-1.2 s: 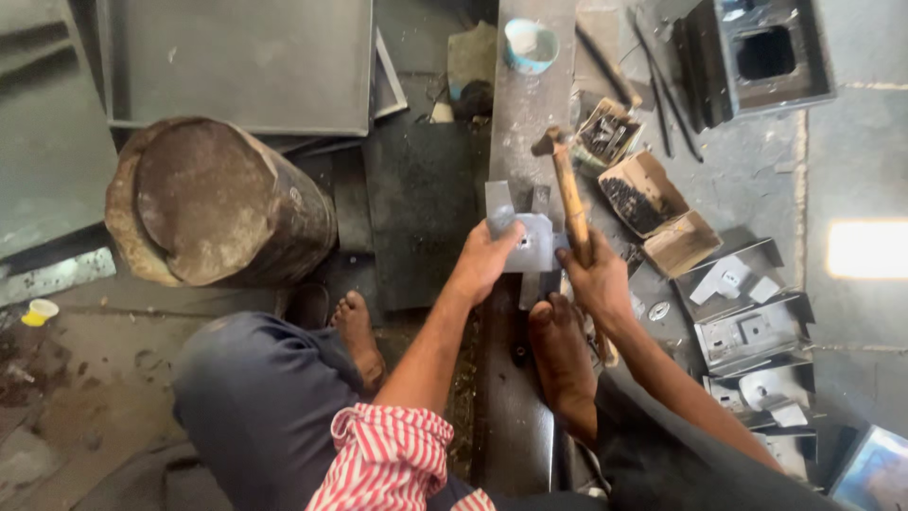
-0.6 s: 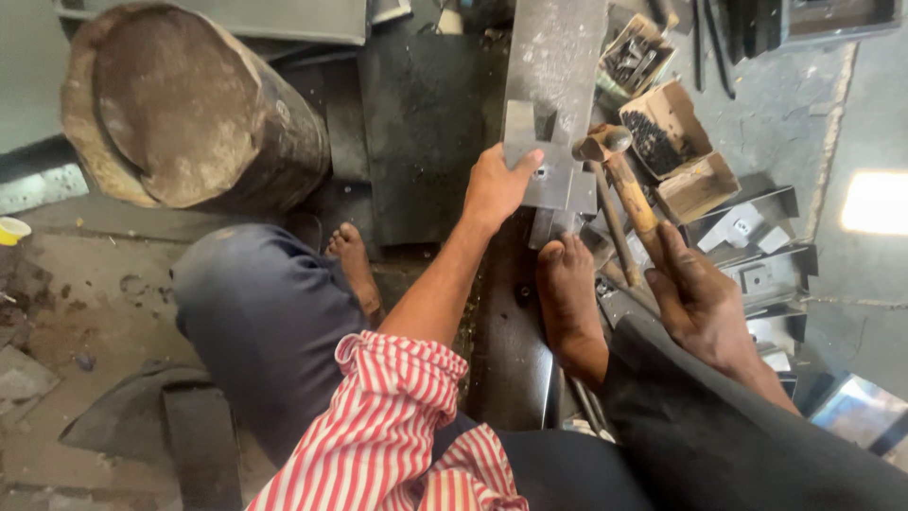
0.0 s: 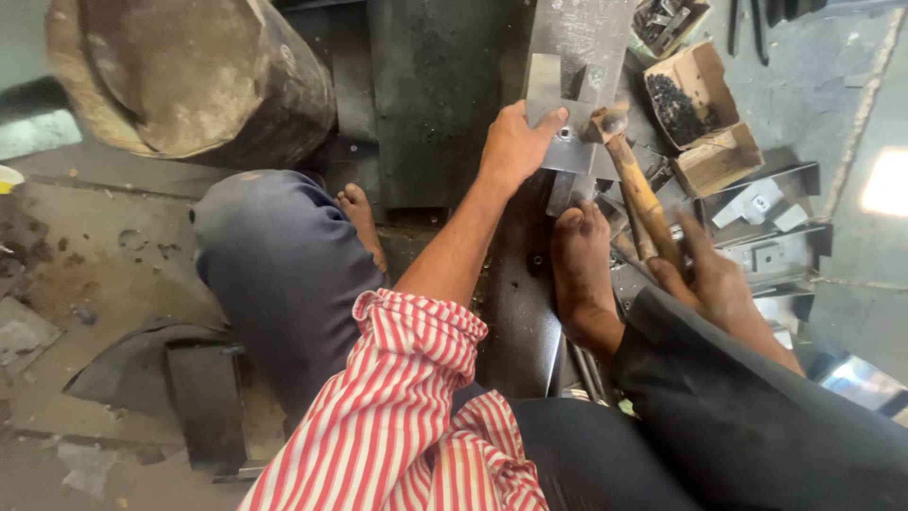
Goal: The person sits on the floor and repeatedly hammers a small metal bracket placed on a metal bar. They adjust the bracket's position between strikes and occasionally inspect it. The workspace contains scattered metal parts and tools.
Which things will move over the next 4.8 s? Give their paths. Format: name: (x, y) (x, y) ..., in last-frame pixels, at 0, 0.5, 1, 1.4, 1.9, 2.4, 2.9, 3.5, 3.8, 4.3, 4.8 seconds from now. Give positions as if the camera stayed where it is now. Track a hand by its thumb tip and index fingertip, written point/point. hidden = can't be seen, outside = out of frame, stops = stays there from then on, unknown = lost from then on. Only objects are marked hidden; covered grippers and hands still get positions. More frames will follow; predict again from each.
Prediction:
wooden-handled hammer: (638, 187) (636, 187) (696, 142) (748, 135) (819, 238) (776, 189) (635, 174) (825, 231) (706, 122) (801, 192) (635, 174)
flat metal bracket with center hole: (566, 133) (562, 136) (563, 126) (561, 124) (561, 130) (569, 132) (561, 121) (565, 131) (557, 112) (565, 126) (563, 122)
left hand: (563, 116)/(547, 117) (562, 108)/(548, 109) (563, 109)/(544, 113) (558, 107)/(541, 111) (555, 109)/(542, 110) (562, 112)/(542, 116) (558, 102)/(542, 101) (557, 109)/(545, 111) (555, 96)/(542, 98) stops
right hand: (651, 265)/(671, 217) (660, 257)/(677, 255) (709, 255)/(710, 259) (730, 245)/(727, 253) (719, 247)/(726, 253) (655, 249)/(666, 250) (646, 238)/(659, 237) (590, 204)/(595, 212) (714, 237)/(716, 241) (584, 199)/(588, 199) (651, 238)/(669, 234)

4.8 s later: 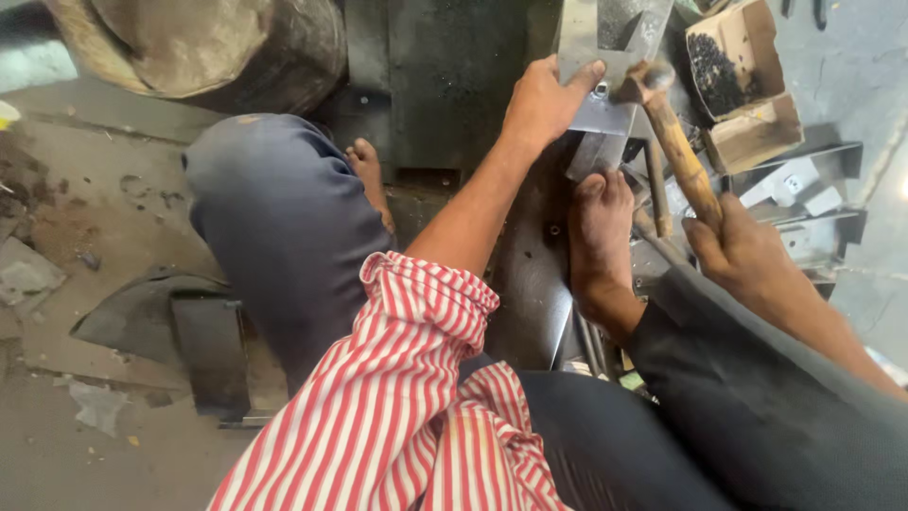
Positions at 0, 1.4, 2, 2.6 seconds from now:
wooden-handled hammer: (678, 150) (682, 170) (699, 161) (690, 170)
flat metal bracket with center hole: (602, 89) (591, 111) (592, 112) (622, 111)
left hand: (599, 66)/(582, 68) (573, 102)/(562, 97) (575, 109)/(548, 103) (590, 129)/(578, 109)
right hand: (689, 222)/(708, 218) (698, 257)/(723, 202) (715, 232)/(739, 188) (695, 256)/(720, 204)

